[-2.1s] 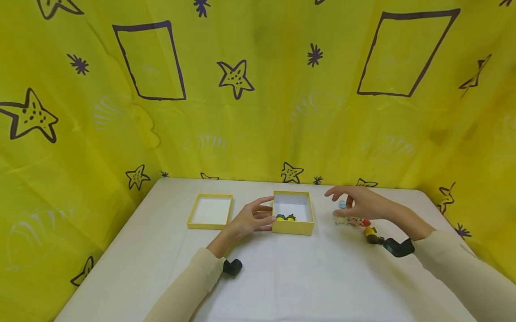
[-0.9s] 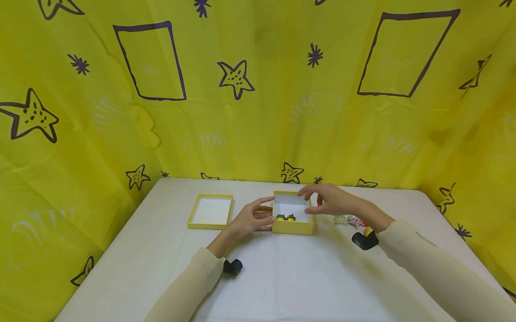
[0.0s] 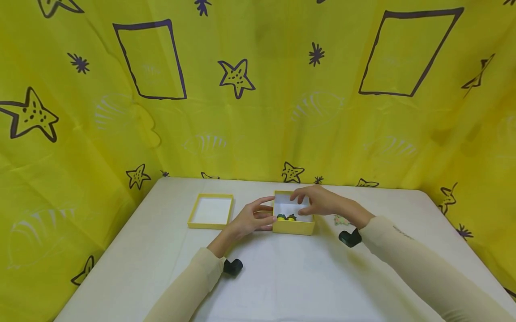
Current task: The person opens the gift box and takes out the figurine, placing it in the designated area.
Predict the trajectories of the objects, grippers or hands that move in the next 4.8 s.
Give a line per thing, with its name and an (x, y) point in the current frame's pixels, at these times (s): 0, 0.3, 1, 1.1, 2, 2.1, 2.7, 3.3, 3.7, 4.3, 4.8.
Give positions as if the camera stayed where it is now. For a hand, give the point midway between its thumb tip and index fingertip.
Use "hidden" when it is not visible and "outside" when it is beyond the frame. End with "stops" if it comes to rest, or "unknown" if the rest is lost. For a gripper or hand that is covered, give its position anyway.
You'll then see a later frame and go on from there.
yellow minion figurine with dark markings: (292, 217) (292, 217) (292, 217) (292, 217) (292, 216) (292, 216) (292, 216) (293, 212) (293, 208) (297, 202) (305, 200)
right hand: (299, 208) (295, 213) (294, 218) (293, 219) (293, 220) (293, 220) (294, 219) (295, 213) (295, 209) (300, 202) (307, 200)

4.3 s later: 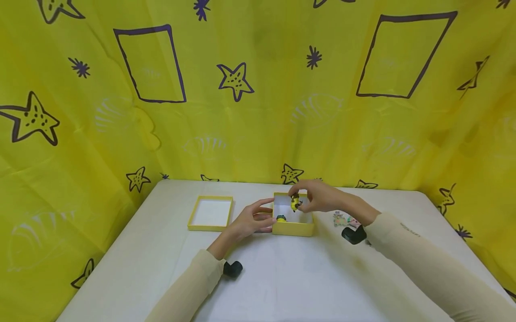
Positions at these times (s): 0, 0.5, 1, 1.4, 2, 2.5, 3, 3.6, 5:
yellow minion figurine with dark markings: (296, 203) (303, 201) (316, 202) (327, 204) (342, 210) (351, 216) (355, 221) (357, 229) (359, 238)
right hand: (299, 203) (306, 201) (319, 202) (330, 204) (345, 211) (352, 218) (358, 222) (360, 229) (361, 237)

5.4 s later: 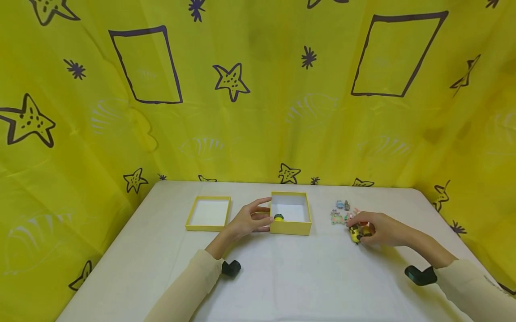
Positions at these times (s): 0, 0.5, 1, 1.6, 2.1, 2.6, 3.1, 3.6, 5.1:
right hand: (357, 235) (356, 237) (356, 235) (352, 226) (346, 213) (335, 205) (319, 200) (305, 198) (284, 216)

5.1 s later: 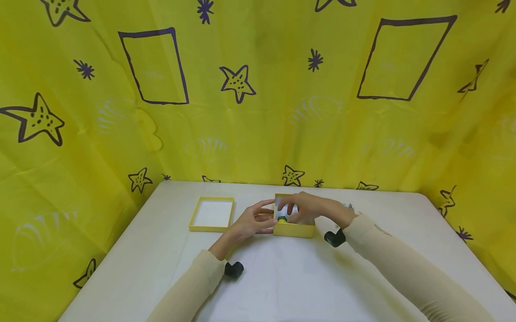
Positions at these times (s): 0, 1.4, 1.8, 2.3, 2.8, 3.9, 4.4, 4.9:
yellow minion figurine with goggle: (282, 220) (282, 219) (282, 218) (284, 217) (288, 214) (297, 208) (304, 208) (313, 209)
right hand: (287, 218) (283, 222) (282, 222) (284, 221) (290, 218) (299, 211) (307, 212) (315, 212)

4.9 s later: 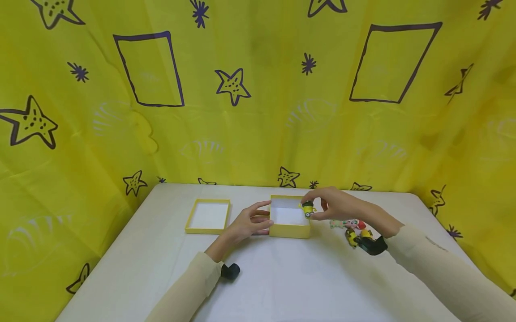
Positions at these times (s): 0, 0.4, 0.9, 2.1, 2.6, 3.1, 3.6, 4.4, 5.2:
yellow minion figurine with goggle: (308, 209) (316, 208) (328, 208) (337, 221) (339, 228) (340, 232) stops
right hand: (310, 212) (319, 210) (331, 210) (341, 224) (342, 230) (342, 234) stops

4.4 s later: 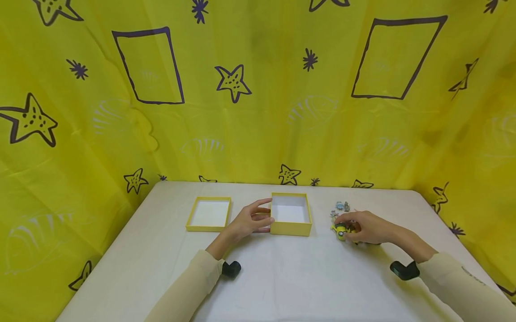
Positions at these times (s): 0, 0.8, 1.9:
left hand: (276, 210) (277, 210) (270, 201)
right hand: (343, 232) (344, 233) (343, 217)

